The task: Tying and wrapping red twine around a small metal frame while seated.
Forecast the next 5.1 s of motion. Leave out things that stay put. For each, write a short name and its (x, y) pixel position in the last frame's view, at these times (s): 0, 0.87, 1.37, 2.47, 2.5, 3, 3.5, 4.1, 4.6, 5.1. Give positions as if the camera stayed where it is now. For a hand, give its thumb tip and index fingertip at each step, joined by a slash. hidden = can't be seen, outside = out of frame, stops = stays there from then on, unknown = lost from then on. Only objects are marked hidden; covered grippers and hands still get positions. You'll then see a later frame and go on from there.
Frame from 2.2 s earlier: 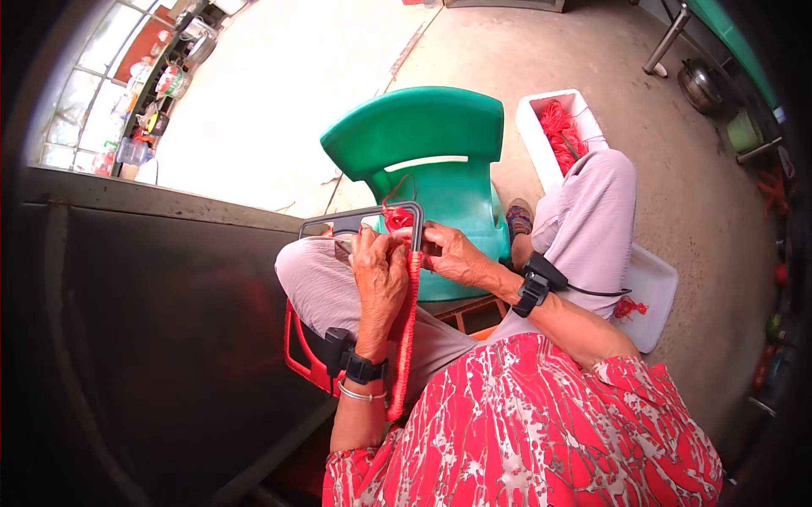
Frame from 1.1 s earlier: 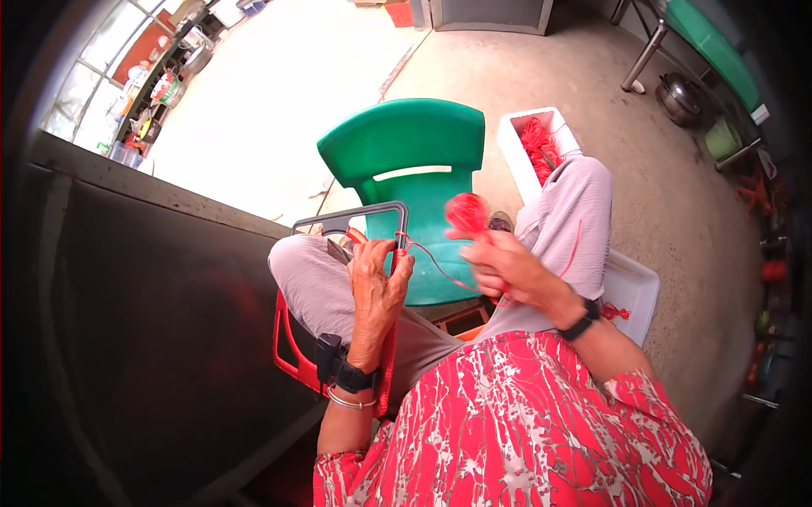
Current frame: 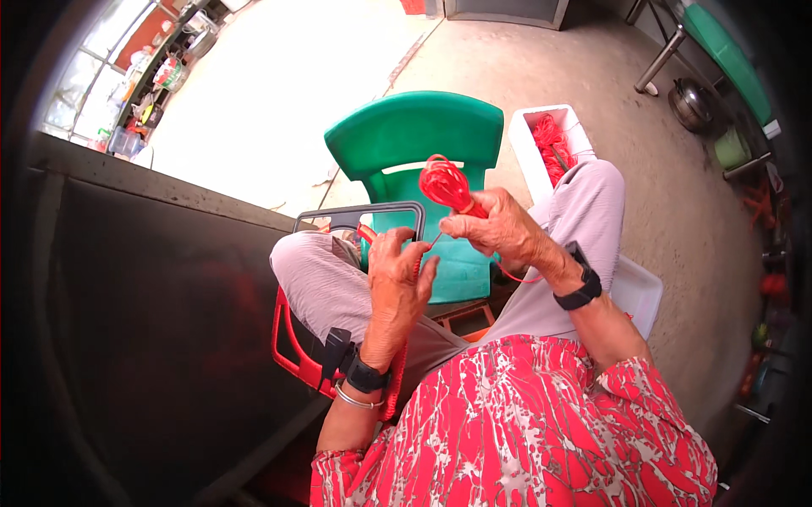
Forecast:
black metal frame partly wrapped in red twine: (414, 264) (410, 261) (407, 255) (389, 269) (390, 270) (402, 280) (412, 281) (419, 281) (413, 280) (406, 267)
bundle of red twine: (449, 189) (392, 225) (381, 219) (484, 214) (496, 209) (530, 287) (518, 245) (453, 254) (461, 245) (464, 231)
left hand: (429, 255)/(421, 244) (394, 240)/(389, 244) (380, 233)/(377, 236) (350, 243)/(363, 241) (355, 245)/(367, 242) (417, 299)/(396, 260) (425, 297)/(405, 268) (426, 294)/(410, 264) (423, 291)/(406, 261) (426, 264)/(425, 252)
right hand: (443, 221)/(452, 227) (410, 247)/(402, 248) (408, 226)/(411, 206) (492, 231)/(473, 230) (501, 233)/(484, 230) (534, 308)/(531, 303) (509, 275)/(508, 269) (446, 280)/(464, 296) (459, 266)/(470, 281) (457, 252)/(462, 264)

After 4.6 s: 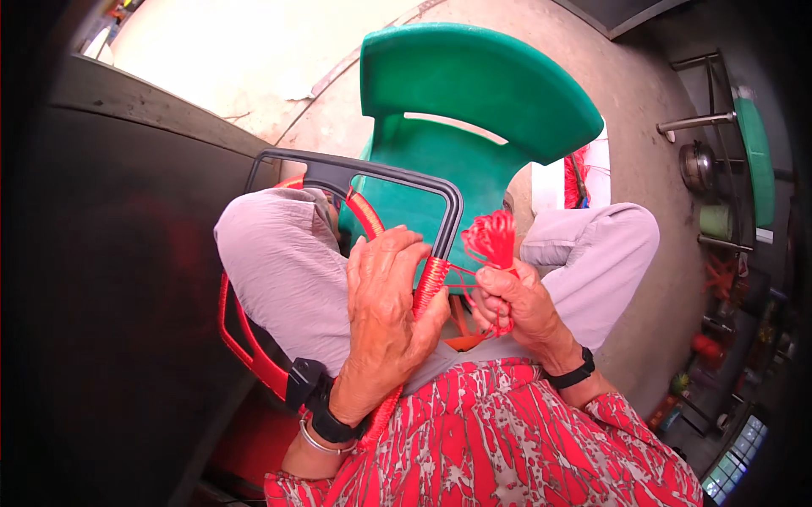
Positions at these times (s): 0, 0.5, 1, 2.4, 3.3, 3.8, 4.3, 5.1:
black metal frame partly wrapped in red twine: (431, 278) (420, 256) (404, 245) (416, 241) (422, 241) (430, 249) (425, 263) (422, 310)
bundle of red twine: (494, 246) (501, 230) (417, 273) (598, 263) (561, 224) (418, 177) (491, 253) (509, 272)
left hand: (439, 292)/(429, 253) (443, 256)/(450, 243) (390, 201)/(389, 201) (425, 253)/(409, 210) (428, 248)/(411, 209) (417, 208)/(401, 171) (449, 275)/(422, 246) (450, 308)/(425, 297)
right hand: (486, 272)/(492, 290) (491, 257)/(483, 265) (430, 283)/(435, 270) (594, 281)/(591, 303) (548, 244)/(547, 229) (448, 184)/(445, 170) (468, 266)/(486, 292) (484, 293)/(503, 317)

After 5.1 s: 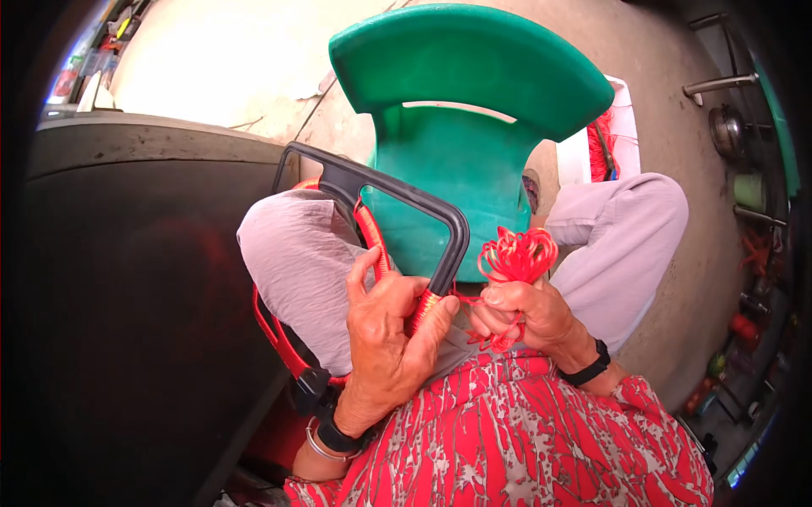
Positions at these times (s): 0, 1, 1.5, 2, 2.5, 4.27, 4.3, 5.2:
black metal frame partly wrapped in red twine: (426, 305) (437, 311) (428, 285) (402, 260) (327, 261) (419, 280) (418, 279) (404, 268)
bundle of red twine: (518, 262) (516, 284) (464, 180) (398, 172) (429, 164) (438, 209) (437, 208) (402, 202)
left hand: (455, 302)/(429, 292) (454, 320)/(440, 290) (398, 265)/(376, 219) (429, 257)/(384, 189) (350, 272)/(333, 216) (412, 248)/(417, 242) (411, 248)/(415, 243) (400, 254)/(403, 246)
right hand: (491, 285)/(513, 309) (492, 308)/(516, 329) (504, 204)/(500, 177) (440, 169)/(432, 153) (421, 195)/(400, 164) (455, 238)/(458, 210) (462, 237)/(466, 215) (429, 252)/(415, 229)

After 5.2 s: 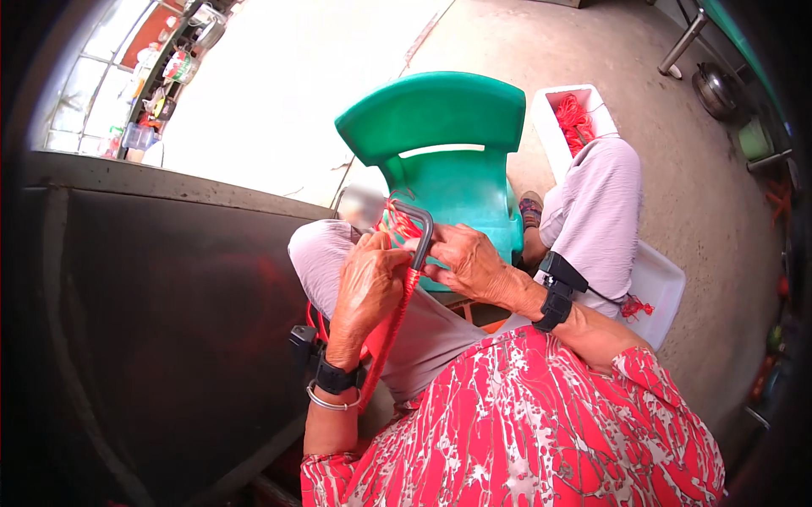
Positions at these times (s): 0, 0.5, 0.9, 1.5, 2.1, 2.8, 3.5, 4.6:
black metal frame partly wrapped in red twine: (411, 279) (404, 275) (406, 280) (417, 271) (420, 270) (420, 253) (426, 261) (426, 256)
bundle of red twine: (402, 226) (505, 192) (520, 208) (446, 250) (514, 264) (556, 239) (453, 310) (545, 198)
left hand: (406, 266)/(408, 261) (421, 271)/(406, 258) (419, 281)/(406, 264) (433, 275)/(418, 252) (436, 275)/(419, 256) (439, 259)/(426, 244) (435, 260)/(425, 245) (433, 260)/(433, 257)
right hand: (431, 265)/(415, 246) (503, 195)/(486, 198) (522, 225)/(519, 239) (446, 292)/(445, 286) (510, 293)/(513, 286) (541, 283)/(536, 252) (457, 344)/(451, 329) (544, 235)/(542, 226)

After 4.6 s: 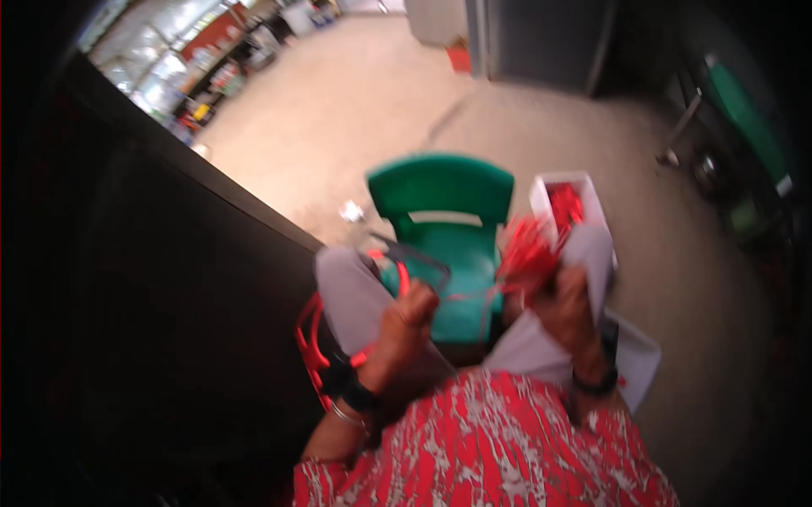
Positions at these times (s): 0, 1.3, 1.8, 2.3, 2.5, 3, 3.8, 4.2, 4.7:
black metal frame partly wrapped in red twine: (425, 302) (418, 292) (403, 307) (412, 305) (411, 302) (412, 301) (404, 299) (391, 300) (397, 242)
bundle of red twine: (530, 256) (666, 234) (428, 300) (404, 273) (401, 270) (409, 274) (493, 292) (436, 301) (430, 278)
left hand: (430, 307)/(431, 303) (427, 284)/(423, 281) (386, 277)/(384, 276) (398, 281)/(396, 280) (396, 276)/(393, 276) (398, 272)/(395, 269) (412, 306)/(405, 283) (402, 313)/(400, 289) (406, 299)/(402, 277)
right hand: (526, 285)/(525, 279) (665, 226)/(650, 233) (424, 313)/(422, 308) (415, 294)/(409, 282) (434, 268)/(433, 253) (419, 292)/(422, 272) (485, 316)/(490, 320) (419, 307)/(423, 325) (409, 294)/(412, 308)

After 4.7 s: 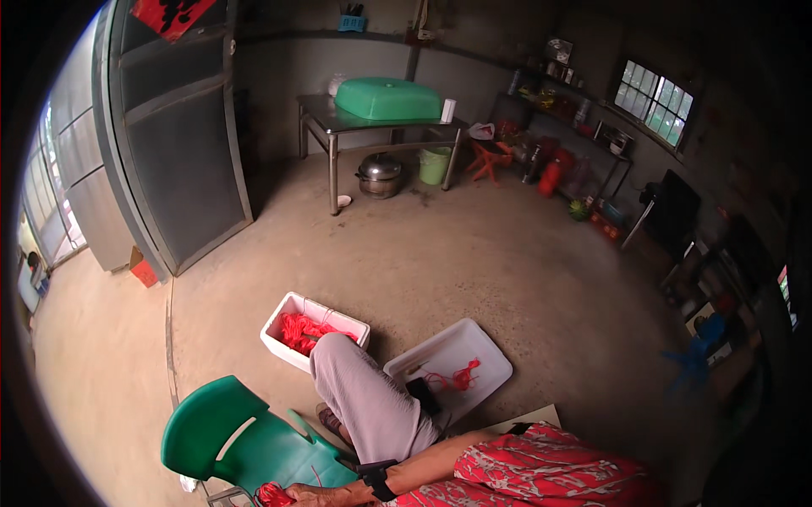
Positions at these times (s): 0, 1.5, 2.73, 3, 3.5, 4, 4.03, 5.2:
black metal frame partly wrapped in red twine: (231, 497) outside outside outside outside stops
bundle of red twine: (274, 494) (360, 464) (297, 428) (234, 475) outside outside outside (274, 493)
left hand: outside outside outside outside outside outside/(245, 506) outside/(246, 506) outside
right hand: outside (357, 474)/(382, 472) (314, 437)/(299, 424) (250, 476)/(229, 467) (236, 502)/(231, 505) outside outside (287, 486)/(274, 480)

